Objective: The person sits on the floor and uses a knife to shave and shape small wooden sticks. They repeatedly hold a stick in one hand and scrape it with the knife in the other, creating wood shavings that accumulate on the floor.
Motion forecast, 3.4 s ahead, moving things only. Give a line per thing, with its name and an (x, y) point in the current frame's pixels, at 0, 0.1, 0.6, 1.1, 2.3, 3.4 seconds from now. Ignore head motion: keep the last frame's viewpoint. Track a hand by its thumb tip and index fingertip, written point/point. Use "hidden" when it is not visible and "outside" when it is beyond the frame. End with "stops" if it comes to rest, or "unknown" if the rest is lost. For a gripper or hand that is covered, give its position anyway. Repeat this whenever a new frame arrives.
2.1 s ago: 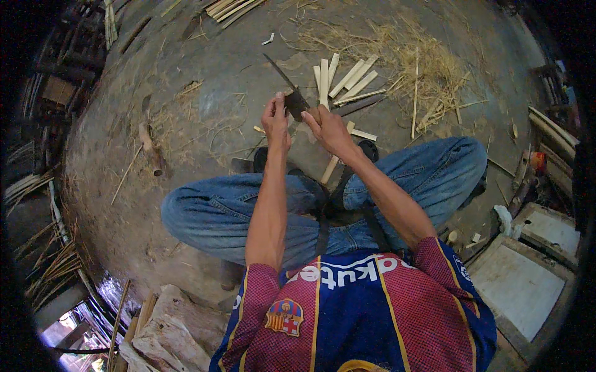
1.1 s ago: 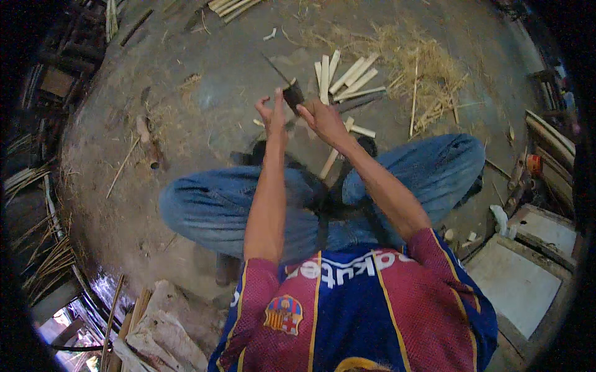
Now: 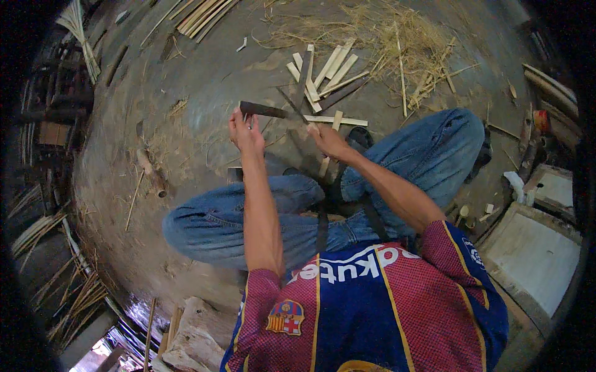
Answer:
long knife with wooden handle: (294, 108) (291, 112) (267, 122) (298, 137) (278, 122) (298, 128)
left hand: (236, 111)/(237, 110) (237, 110)/(239, 109) (238, 116)/(241, 113) (236, 115)/(240, 112) (245, 111)/(242, 110) (248, 110)/(244, 109)
right hand: (307, 129)/(312, 132) (304, 132)/(306, 133) (293, 145)/(299, 148) (308, 147)/(317, 151) (292, 147)/(298, 152) (308, 146)/(316, 147)

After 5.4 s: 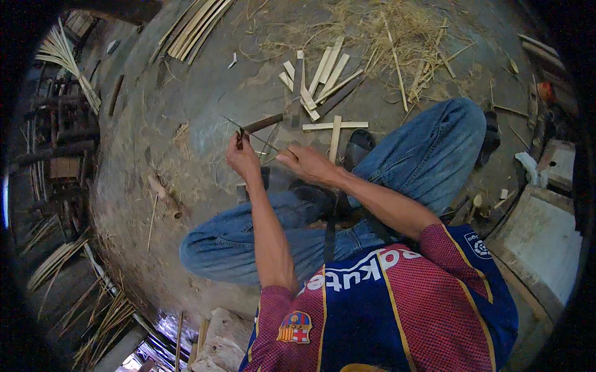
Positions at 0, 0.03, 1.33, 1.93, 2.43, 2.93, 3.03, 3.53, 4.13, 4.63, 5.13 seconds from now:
long knife with wooden handle: (255, 137) (261, 142) (295, 133) (277, 129) (290, 131) (299, 131) (291, 127) (259, 136) (277, 142) (291, 142) (293, 154)
flat bamboo strip, dark on one side: (262, 124) (261, 124) (257, 124) (258, 126) (258, 128) (266, 131) (264, 134) (268, 134) (265, 136) stops
left hand: (244, 134)/(237, 133) (244, 135)/(238, 135) (243, 130)/(235, 128) (246, 126)/(238, 135) (242, 126)/(237, 137) (241, 128)/(242, 142) (242, 128)/(245, 143) (246, 135)/(242, 135) (242, 136)/(239, 135) (242, 136)/(239, 136) (238, 142)/(238, 145)
right hand: (284, 154)/(290, 154) (283, 156)/(288, 154) (309, 142)/(318, 142) (289, 150)/(294, 152) (303, 145)/(313, 148) (307, 142)/(317, 144) (304, 146)/(314, 145) (282, 157)/(291, 160) (292, 157)/(300, 160) (307, 162)/(317, 165) (302, 159)/(309, 162)

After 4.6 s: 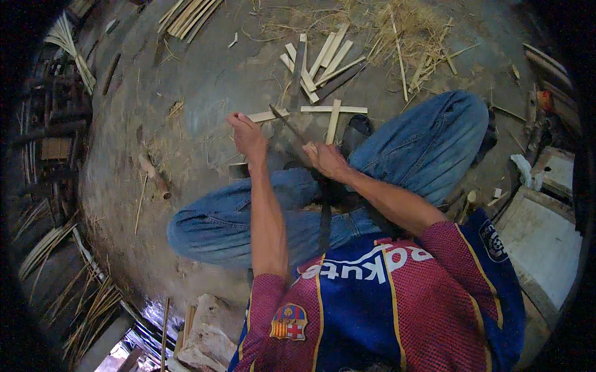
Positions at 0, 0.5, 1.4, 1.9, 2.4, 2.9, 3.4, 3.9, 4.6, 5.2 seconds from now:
long knife with wooden handle: (290, 126) (291, 139) (282, 122) (296, 129) (299, 95) (296, 72) (261, 103) (279, 118) (257, 126) (291, 117)
flat bamboo strip, dark on one side: (264, 116) (260, 117) (260, 111) (261, 115) (271, 83) (298, 107) (269, 128) (258, 110) (262, 111) (262, 106)
left hand: (241, 116)/(237, 117) (236, 124)/(235, 127) (238, 119)/(237, 124) (237, 117)/(237, 123) (247, 106)/(251, 105) (276, 95)/(268, 89) (241, 107)/(241, 104) (235, 112)/(237, 114) (235, 117)/(235, 121) (245, 106)/(245, 109)
right hand: (305, 148)/(314, 152) (300, 144)/(306, 148) (298, 144)/(302, 140) (308, 141)/(316, 145) (300, 112)/(302, 128) (304, 110)/(312, 100) (289, 136)/(293, 121) (293, 135)/(302, 139) (287, 143)/(294, 142) (306, 141)/(314, 143)

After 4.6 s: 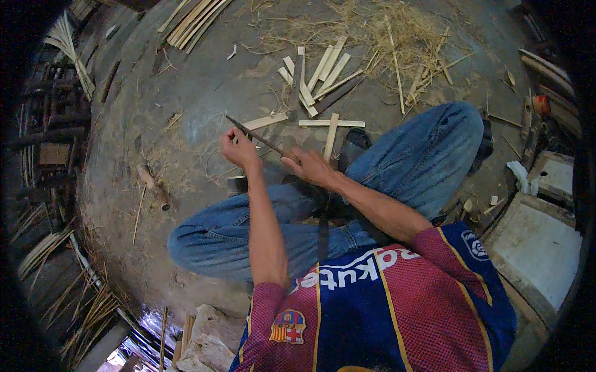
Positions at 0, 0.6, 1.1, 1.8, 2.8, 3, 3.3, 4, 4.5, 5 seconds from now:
long knife with wooden handle: (258, 138) (291, 128) (270, 140) (293, 134) (290, 138) (284, 137) (300, 141) (298, 121) (298, 133) (291, 108)
flat bamboo strip, dark on one side: (263, 122) (263, 118) (265, 121) (264, 122) (266, 120) (266, 119) (266, 121) (254, 121) (245, 117) (233, 117)
dark brown bamboo strip: (297, 81) (297, 81) (297, 81) (297, 81) (297, 81) (297, 81) (297, 81) (297, 81) (283, 91) (276, 95)
pale bamboo strip: (295, 89) (295, 89) (295, 89) (295, 89) (295, 89) (295, 89) (295, 89) (295, 89) (266, 100) (264, 101)
pale bamboo strip: (300, 82) (300, 82) (300, 82) (300, 82) (300, 82) (300, 82) (300, 82) (300, 82) (278, 86) (273, 100)
pale bamboo strip: (303, 68) (303, 68) (303, 68) (303, 68) (303, 68) (303, 68) (303, 68) (303, 68) (300, 80) (295, 85)
left hand: (236, 128)/(235, 131) (246, 117)/(246, 120) (239, 124)/(244, 133) (242, 121)/(246, 128) (242, 119)/(246, 128) (242, 118)/(248, 125) (244, 119)/(247, 127) (227, 124)/(233, 132) (221, 122)/(226, 129) (214, 122)/(218, 128)
right hand: (287, 155)/(294, 154) (306, 153)/(313, 155) (292, 162)/(300, 164) (304, 156)/(310, 162) (301, 162)/(308, 162) (304, 161)/(305, 163) (308, 161)/(312, 165) (308, 134)/(315, 142) (303, 150)/(314, 154) (301, 122)/(313, 126)

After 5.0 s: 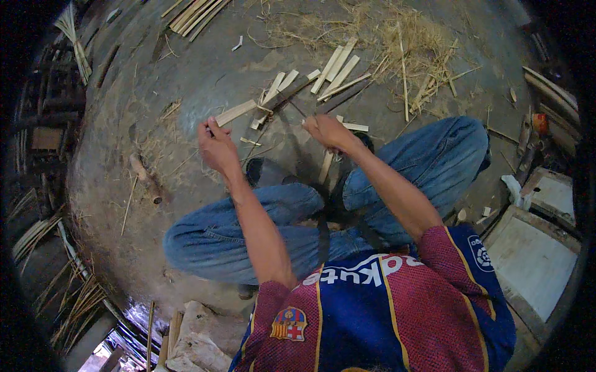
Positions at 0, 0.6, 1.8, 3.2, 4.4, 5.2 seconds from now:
long knife with wooden handle: (294, 107) (306, 105) (302, 116) (302, 144) (295, 134) (290, 132)
flat bamboo strip, dark on one side: (234, 113) (257, 124) (281, 127) (262, 120) (254, 122) (257, 119)
dark brown bamboo strip: (285, 94) (309, 112) stops
left hand: (213, 118)/(217, 125) (230, 120)/(231, 126) (250, 117)/(253, 124) (237, 120)/(243, 129) (231, 124)/(226, 117) (234, 119)/(230, 114)
right hand: (304, 123)/(315, 127) (313, 124)/(322, 126) (315, 134)/(319, 143) (308, 155)/(311, 166) (309, 149)/(314, 158) (303, 152)/(309, 156)

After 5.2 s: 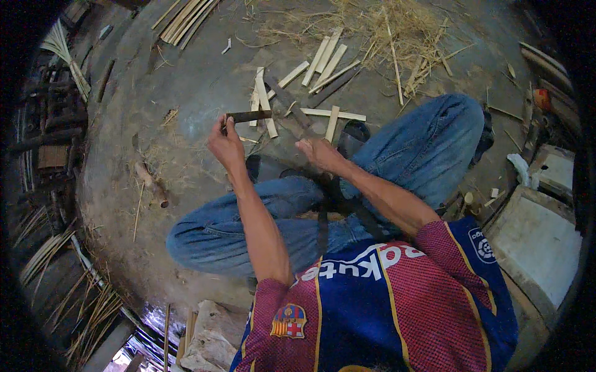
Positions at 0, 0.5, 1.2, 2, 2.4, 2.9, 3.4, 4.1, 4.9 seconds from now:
long knife with wooden handle: (287, 126) (288, 126) (258, 133) (291, 132) (305, 119) (294, 94) (299, 102) (277, 91) (292, 128)
flat bamboo strip, dark on one side: (249, 116) (253, 115) (248, 120) (247, 122) (277, 132) (286, 153) stops
dark brown bamboo strip: (288, 102) (288, 102) (288, 102) (288, 102) (288, 102) (280, 105) (272, 107) (242, 126) (247, 123)
pale bamboo strip: (266, 108) (266, 108) (266, 108) (266, 108) (266, 108) (266, 108) (266, 108) (266, 108) (273, 129)
left hand: (229, 119)/(225, 114) (234, 115)/(229, 123) (226, 122)/(224, 132) (228, 122)/(226, 128) (242, 122)/(230, 116) (234, 131)/(230, 127) (242, 119)/(245, 122) (222, 116)/(220, 111) (232, 114)/(230, 109)
right hand: (301, 145)/(308, 149) (301, 143)/(307, 149) (281, 155)/(291, 158) (303, 149)/(313, 153) (318, 128)/(329, 126) (300, 126)/(314, 115) (291, 146)/(296, 144) (283, 103)/(293, 97) (308, 142)/(315, 139)

